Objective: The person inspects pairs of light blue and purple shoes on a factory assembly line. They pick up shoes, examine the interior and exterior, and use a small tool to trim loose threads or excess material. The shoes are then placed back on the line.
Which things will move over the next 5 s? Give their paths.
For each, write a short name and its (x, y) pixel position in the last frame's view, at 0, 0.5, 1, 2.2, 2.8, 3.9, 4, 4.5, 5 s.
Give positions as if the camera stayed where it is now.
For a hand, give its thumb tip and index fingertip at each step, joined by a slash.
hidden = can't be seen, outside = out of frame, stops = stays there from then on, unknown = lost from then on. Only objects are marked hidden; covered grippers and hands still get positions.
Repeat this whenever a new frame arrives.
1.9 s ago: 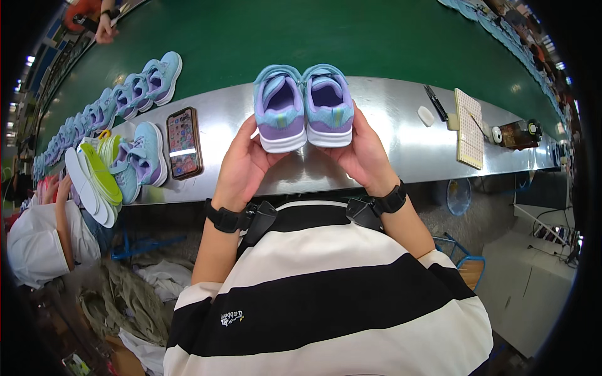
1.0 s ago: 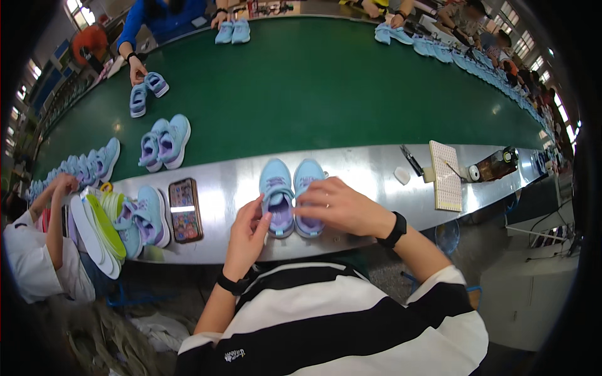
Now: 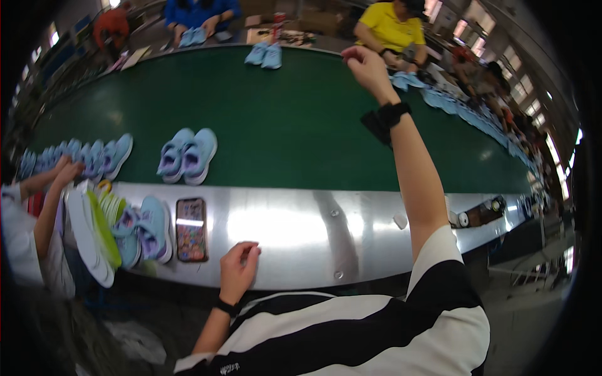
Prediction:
light blue and purple left shoe: (175, 155) (179, 156) (263, 228) (288, 245) (279, 232) (339, 212) (354, 210) (399, 155) hidden
light blue and purple right shoe: (199, 155) (201, 147) (295, 218) (327, 239) (323, 231) (336, 250) (343, 245) (374, 184) hidden
left hand: (255, 250)/(255, 246) (263, 250)/(263, 246) (257, 249)/(247, 236) (280, 263)/(270, 231) (247, 226)/(270, 220) (253, 251)/(256, 242) (257, 253)/(260, 248) (261, 257)/(263, 254) (266, 258)/(266, 254)
right hand: (348, 60)/(345, 56) (183, 181)/(189, 163) (297, 248)/(299, 225) (329, 256)/(336, 226) (341, 220)/(315, 218) (339, 235)/(342, 228) (347, 238)/(352, 231) (381, 173)/(390, 167) (376, 117)/(373, 108)

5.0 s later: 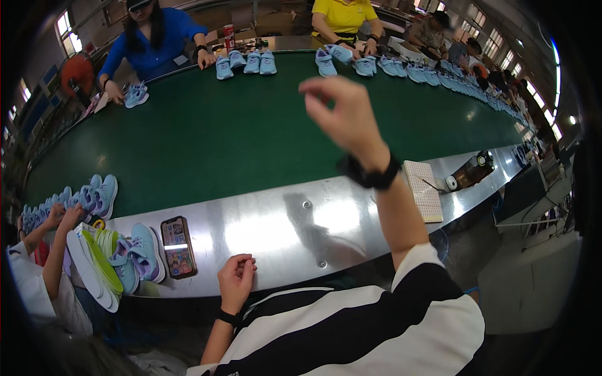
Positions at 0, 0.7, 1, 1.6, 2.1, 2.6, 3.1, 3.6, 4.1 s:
light blue and purple left shoe: hidden hidden (100, 186) (139, 164) (252, 242) (263, 231) (251, 229) (254, 240) (259, 241)
light blue and purple right shoe: hidden hidden (115, 188) (144, 140) (298, 245) (302, 226) (295, 218) (297, 230) (291, 239)
left hand: (250, 261)/(251, 257) (116, 181)/(109, 181) (113, 208)/(102, 199) (143, 143)/(136, 145) (268, 274)/(257, 267) (255, 255)/(252, 236) (253, 257)/(234, 230) (236, 242)/(238, 231) (240, 254)/(242, 241)
right hand: (312, 102)/(307, 94) (322, 246)/(317, 253) (324, 252)/(319, 256) (313, 244)/(309, 248) (298, 249)/(305, 222) (310, 238)/(301, 226) (310, 245)/(311, 207) (314, 225)/(306, 212) (342, 213)/(347, 194)

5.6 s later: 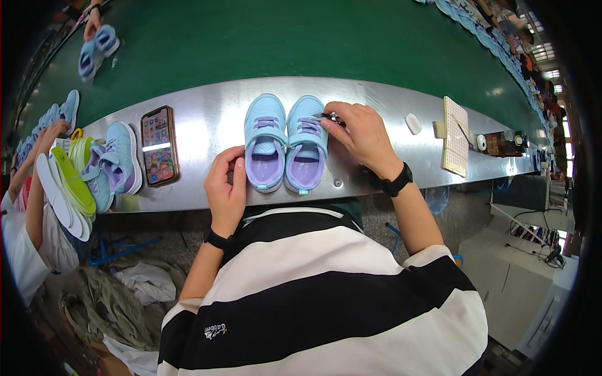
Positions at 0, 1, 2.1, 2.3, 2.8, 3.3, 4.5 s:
light blue and purple left shoe: (265, 143) (265, 143) (266, 142) (267, 142) (273, 136) outside hidden
light blue and purple right shoe: (307, 144) (307, 144) (307, 144) (307, 144) (307, 175) outside hidden
black thread snips: (330, 118) (336, 118) (364, 106) (378, 122) (423, 128) stops
left hand: (240, 160)/(242, 151) (241, 160)/(241, 150) (241, 159)/(243, 149) (237, 161)/(242, 147) (233, 161)/(237, 154) (238, 168)/(245, 163) (179, 78)/(185, 64)
right hand: (324, 124)/(329, 112) (326, 121)/(333, 109) (356, 107)/(366, 100) (376, 110)/(385, 97) (309, 150)/(313, 143) outside (373, 156)/(358, 152)

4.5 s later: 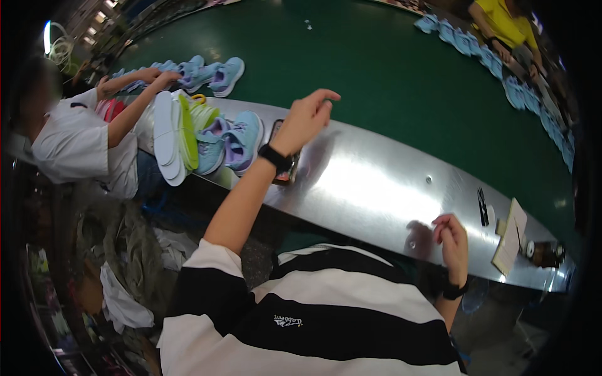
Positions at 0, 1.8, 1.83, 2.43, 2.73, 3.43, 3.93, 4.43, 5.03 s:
light blue and purple left shoe: (204, 77) (389, 201) (389, 200) (384, 189) (386, 184) (372, 198) (380, 176) (360, 187) (366, 182)
light blue and purple right shoe: (227, 76) (410, 200) (410, 201) (415, 204) (415, 197) (403, 206) (404, 180) (412, 205) (343, 233)
left hand: (327, 106)/(333, 98) (363, 216)/(360, 193) (360, 213)/(359, 191) (362, 201)/(364, 181) (357, 200)/(363, 176) (354, 196)/(353, 176) (346, 166)/(365, 164) (330, 174)/(354, 177) (373, 179)/(385, 201)
right hand: (444, 231)/(435, 225) (411, 215)/(431, 197) (414, 215)/(428, 199) (419, 217)/(418, 199) (418, 213)/(415, 194) (418, 213)/(427, 191) (434, 186)/(414, 172) (440, 198)/(410, 188) (452, 209)/(455, 198)

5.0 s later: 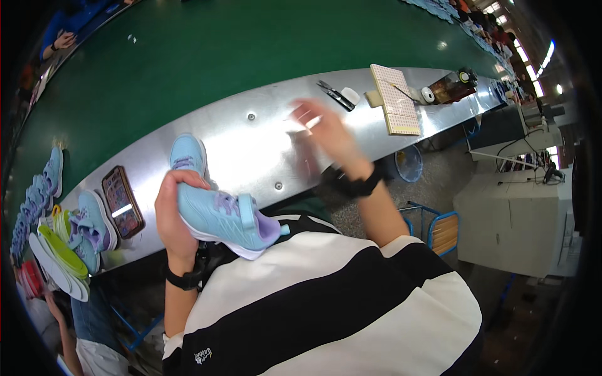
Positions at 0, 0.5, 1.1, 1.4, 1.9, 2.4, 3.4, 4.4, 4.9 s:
light blue and purple left shoe: (188, 158) (188, 158) (188, 158) (188, 158) (188, 158) (188, 158) (207, 170) (235, 71) outside
light blue and purple right shoe: (229, 219) (268, 209) (280, 219) (282, 221) (283, 224) (275, 220) (270, 148) (230, 103) outside
tan square rubber eraser: (373, 99) (379, 96) hidden hidden hidden hidden (256, 163) (288, 141) (301, 132)
left hand: (169, 177)/(200, 182) (179, 171)/(223, 183) (210, 177)/(240, 190) (221, 181)/(244, 195) (221, 185)/(233, 161) (221, 190)/(233, 162) (188, 194)/(170, 174) (186, 198)/(186, 193) (187, 201)/(187, 197)
right hand: (297, 124)/(294, 111) (372, 92)/(384, 89) (258, 189)/(246, 186) (263, 203)/(249, 198) (256, 218)/(246, 216) (259, 212)/(256, 205) (252, 156)/(254, 152) (206, 78)/(214, 71) outside

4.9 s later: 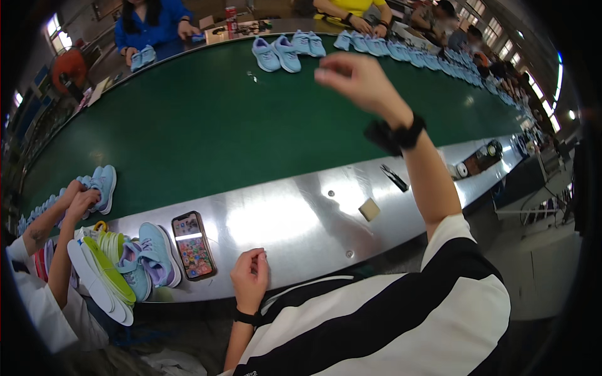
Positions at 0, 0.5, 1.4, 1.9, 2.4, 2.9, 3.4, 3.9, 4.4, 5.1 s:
black thread snips: (394, 178) (394, 178) (420, 167) (395, 204) (349, 248) (349, 247) (348, 226) (345, 247) (334, 243) hidden
tan square rubber eraser: (370, 210) (373, 198) (369, 183) stops
white translucent rubber block: (405, 179) (405, 179) (403, 177) (370, 217) (314, 258) (318, 263) (319, 257) (316, 255) (319, 256) (311, 251)
left hand: (261, 256)/(261, 253) (256, 254)/(256, 251) (256, 253)/(255, 249) (340, 248)/(335, 229) (322, 258)/(317, 255) (329, 263)/(326, 259) (323, 257)/(321, 255) (315, 257)/(308, 247) (320, 260)/(314, 248) (310, 250)/(302, 241)
right hand: (320, 80)/(324, 69) (368, 207)/(370, 193) (407, 171)/(416, 165) (378, 214)/(373, 217) (334, 258)/(337, 236) (330, 257)/(335, 240) (342, 230)/(342, 223) (327, 253)/(329, 235) (330, 247)/(327, 236) (338, 225)/(332, 222)

